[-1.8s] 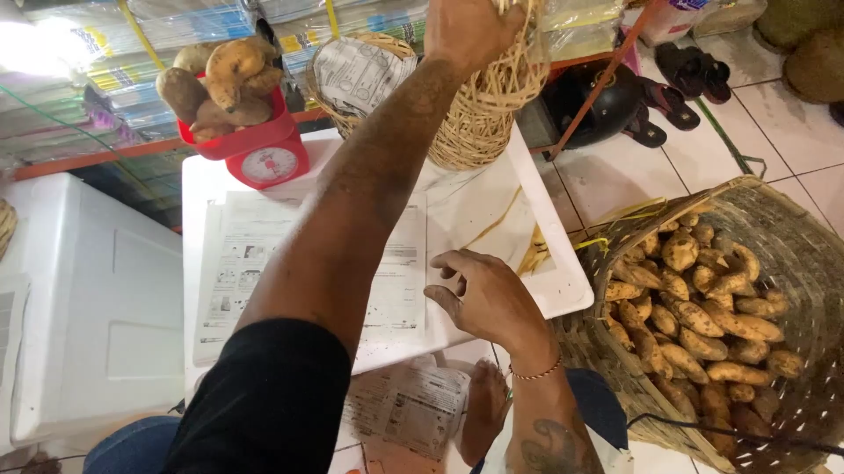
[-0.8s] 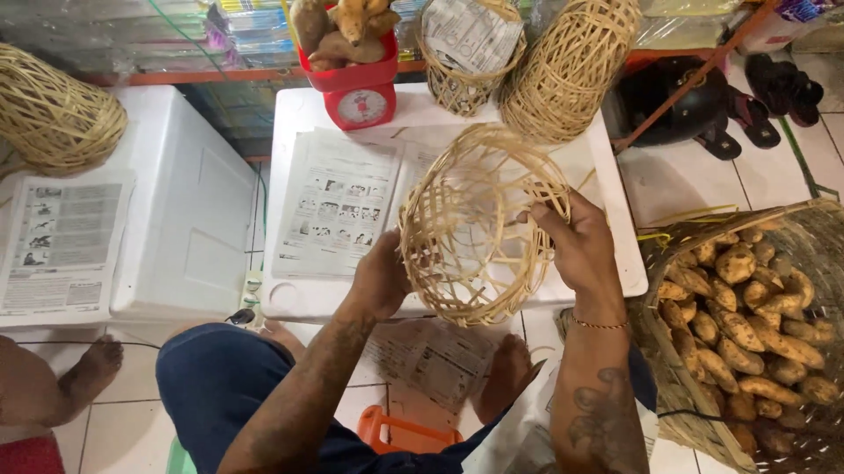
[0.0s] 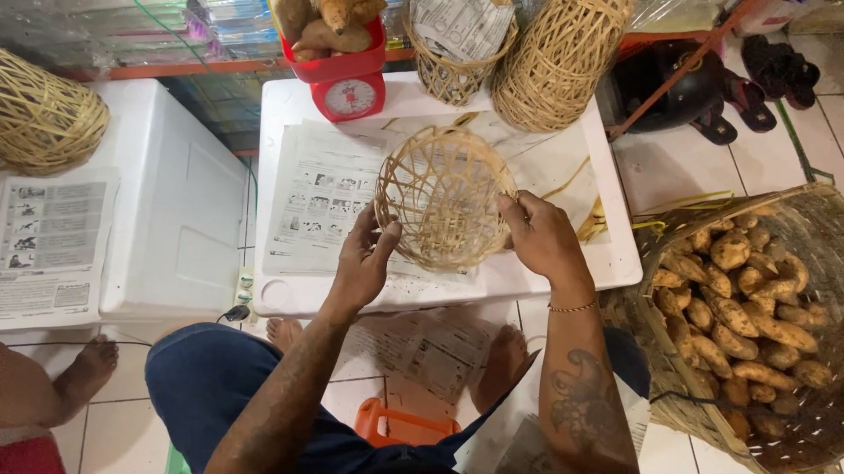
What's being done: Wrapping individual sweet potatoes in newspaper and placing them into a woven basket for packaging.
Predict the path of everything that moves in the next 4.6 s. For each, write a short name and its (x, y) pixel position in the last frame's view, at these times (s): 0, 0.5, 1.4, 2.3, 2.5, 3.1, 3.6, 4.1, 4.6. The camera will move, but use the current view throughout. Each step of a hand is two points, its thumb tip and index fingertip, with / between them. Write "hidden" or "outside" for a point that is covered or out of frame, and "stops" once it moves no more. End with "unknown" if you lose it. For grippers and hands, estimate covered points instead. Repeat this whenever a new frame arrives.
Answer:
small open-weave bamboo basket: (444, 200) (442, 215) (434, 201) (434, 200) (441, 203) (425, 171) hidden hidden hidden
newspaper sheet with dark text panels: (517, 428) (517, 428) (517, 428) (535, 467) (524, 443) (441, 326) (441, 229) (417, 218) (430, 206)
left hand: (396, 225)/(382, 194) (402, 236)/(382, 205) (396, 240)/(355, 189) (544, 473)/(531, 464) (519, 459)/(523, 454) (414, 278)/(400, 278) (425, 163)/(430, 135) (387, 225)/(359, 220) (401, 230)/(383, 218)
right hand: (498, 198)/(507, 231) (508, 197)/(503, 195) (498, 209)/(506, 181) (485, 212)/(505, 179) (498, 217)/(504, 181) (503, 218)/(498, 212) (531, 192)/(519, 219) (508, 218)/(516, 249) (525, 214)/(517, 238)

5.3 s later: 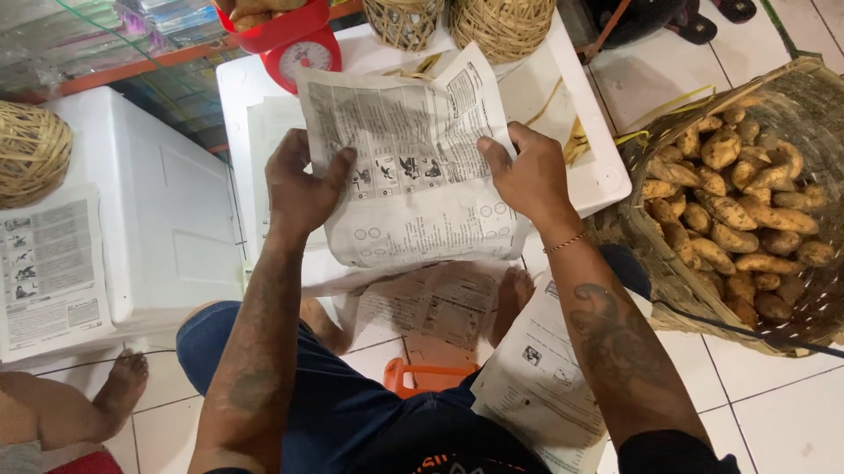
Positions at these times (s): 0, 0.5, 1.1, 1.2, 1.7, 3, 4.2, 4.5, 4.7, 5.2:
small open-weave bamboo basket: hidden hidden hidden hidden hidden (411, 130) (447, 131) (455, 132) (443, 128) (478, 154)
newspaper sheet with dark text panels: (411, 165) (403, 139) (409, 145) (404, 148) (399, 150) (399, 207) (420, 177) (421, 194) (406, 169) (437, 125)
left hand: (350, 151)/(326, 152) (343, 150)/(329, 153) (345, 156)/(340, 151) (346, 157)/(342, 154) (350, 157)/(335, 152) (405, 180)/(395, 182) (423, 199)/(404, 211) (390, 194)/(395, 192) (411, 257)/(425, 214) (393, 185)/(400, 186)
right hand: (492, 143)/(498, 156) (498, 128)/(497, 135) (486, 111)/(518, 61) (457, 115)/(470, 76) (407, 162)/(412, 151) (422, 164)/(429, 162) (431, 178)/(435, 170) (419, 170)/(428, 162) (424, 165)/(425, 164) (423, 182)/(441, 180)

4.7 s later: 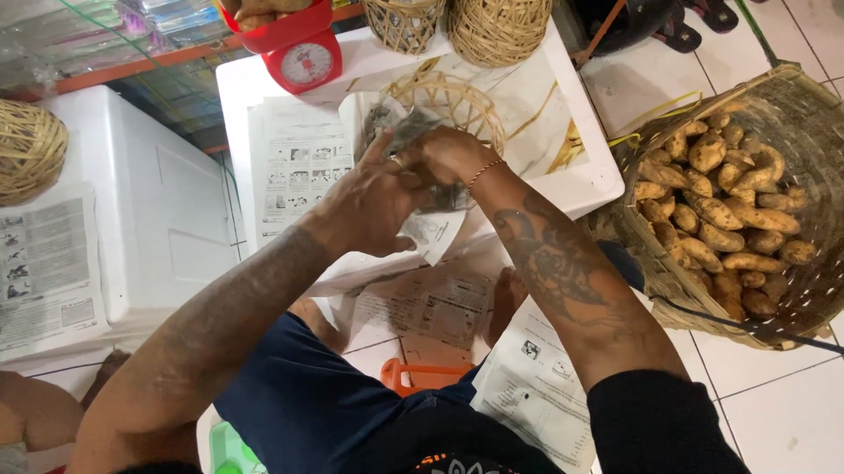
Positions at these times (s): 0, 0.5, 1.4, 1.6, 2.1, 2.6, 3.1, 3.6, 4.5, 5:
small open-weave bamboo basket: (444, 125) (479, 151) (434, 169) (438, 168) (436, 170) (434, 168) (437, 165) (447, 160) (447, 160) hidden
newspaper sheet with dark text panels: (409, 165) (440, 121) (409, 138) (414, 139) (412, 140) (410, 138) (413, 135) (416, 134) (416, 134) hidden
newspaper sheet with clock drawings: (534, 375) (534, 375) (534, 375) (534, 375) (534, 375) (554, 349) (554, 350) (555, 354) (540, 315) (448, 156)
left hand: (416, 249)/(430, 207) (397, 179)/(404, 180) (367, 137)/(360, 96) (369, 132)/(363, 104) (384, 134)/(364, 102) (389, 138)/(352, 97) (382, 147)/(354, 103) (388, 137)/(348, 80) (462, 243)/(451, 225) (339, 141)/(305, 97)
right hand: (425, 162)/(425, 162) (424, 178)/(442, 176) (482, 251)/(491, 229) (548, 302)/(568, 254) (560, 291)/(576, 262) (567, 285)/(573, 267) (566, 274)/(575, 271) (578, 268)/(581, 268) (587, 282)/(586, 281) (513, 124)/(516, 128)

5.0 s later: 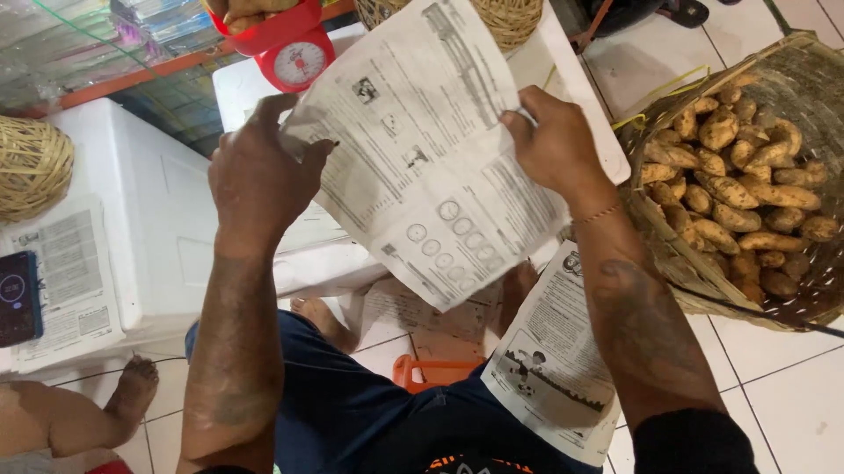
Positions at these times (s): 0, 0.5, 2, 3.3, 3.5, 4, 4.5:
newspaper sheet with clock drawings: (429, 151) (376, 153) (314, 279) (380, 145) (383, 144) (384, 154) (377, 154)
left hand: (326, 143)/(290, 101) (346, 234)/(340, 223) (317, 185)/(334, 180) (295, 181)/(342, 173) (315, 185)/(346, 171) (339, 191)/(347, 171) (343, 186)/(346, 179)
right hand: (504, 115)/(508, 118) (468, 108)/(475, 108) (412, 256)/(419, 252) (474, 135)/(485, 148) (478, 131)/(488, 145) (479, 119)/(489, 137) (458, 109)/(490, 81)

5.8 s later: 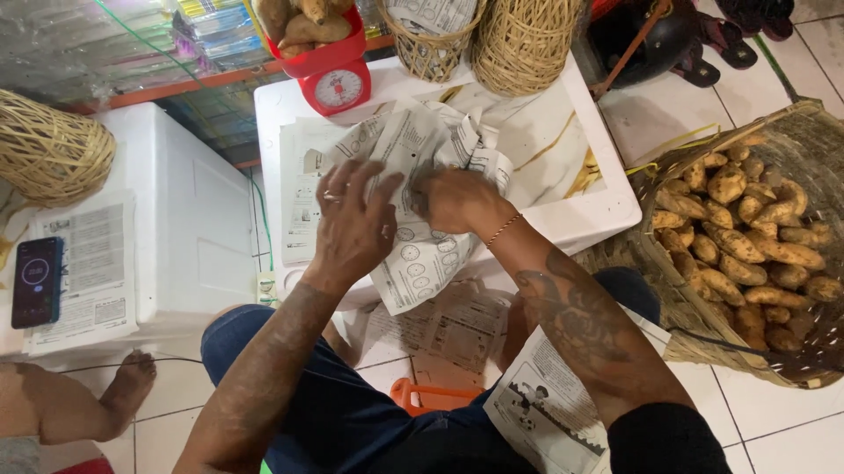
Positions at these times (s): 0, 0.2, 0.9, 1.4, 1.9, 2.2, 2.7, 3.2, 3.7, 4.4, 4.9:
newspaper sheet with dark text panels: (363, 145) (358, 148) (403, 138) (431, 130) (435, 130) (437, 128) (432, 123) (399, 123) (423, 128) (440, 127) (433, 124)
newspaper sheet with clock drawings: (422, 211) (425, 202) (423, 211) (413, 217) (408, 218) (409, 219) (407, 203) (415, 203) (419, 198) (405, 212) (407, 212)
left hand: (387, 206)/(398, 178) (437, 254)/(426, 213) (428, 253)/(405, 221) (359, 177)/(351, 192) (363, 178)/(354, 178) (363, 178)/(354, 179) (369, 178)/(347, 181) (361, 194)/(354, 191) (361, 185)/(359, 179) (367, 192)/(360, 185) (364, 193)/(356, 186)
right hand: (415, 208)/(418, 200) (430, 209)/(424, 204) (426, 210)/(441, 204) (420, 200)/(422, 181) (401, 210)/(403, 197) (393, 182)/(392, 169) (389, 165)/(391, 173) (469, 122)/(503, 87) (487, 182)/(514, 186) (421, 211)/(399, 183) (422, 217)/(389, 185)

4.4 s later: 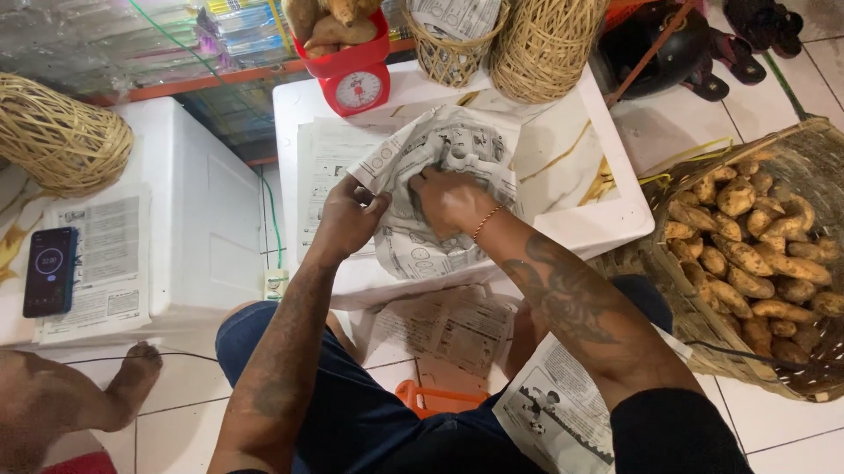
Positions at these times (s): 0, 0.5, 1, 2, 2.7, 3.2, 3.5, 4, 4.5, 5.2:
small open-weave bamboo basket: hidden hidden hidden hidden hidden hidden hidden (426, 209) (411, 199) hidden
newspaper sheet with dark text panels: (462, 134) (455, 132) (463, 136) (462, 140) (460, 138) (445, 134) (479, 155) (451, 146) (446, 146) (443, 171)
newspaper sheet with clock drawings: (422, 217) (425, 217) (420, 215) (418, 226) (418, 224) (414, 224) (422, 217) (417, 197) (405, 186) (392, 199)
left hand: (388, 196)/(380, 189) (384, 196)/(376, 190) (384, 197)/(379, 190) (384, 195)/(377, 189) (385, 196)/(375, 188) (379, 192)/(367, 187) (377, 199)/(362, 183) (391, 214)/(351, 204) (359, 187)/(341, 172) (342, 205)/(347, 211)
right hand: (438, 217)/(416, 188) (440, 223)/(408, 190) (447, 213)/(450, 211) (447, 207)/(452, 215) (428, 217)/(432, 214) (423, 170)/(441, 178) (490, 185)/(544, 120) (483, 202)/(497, 185) (448, 204)/(469, 199) (475, 90)/(494, 82)

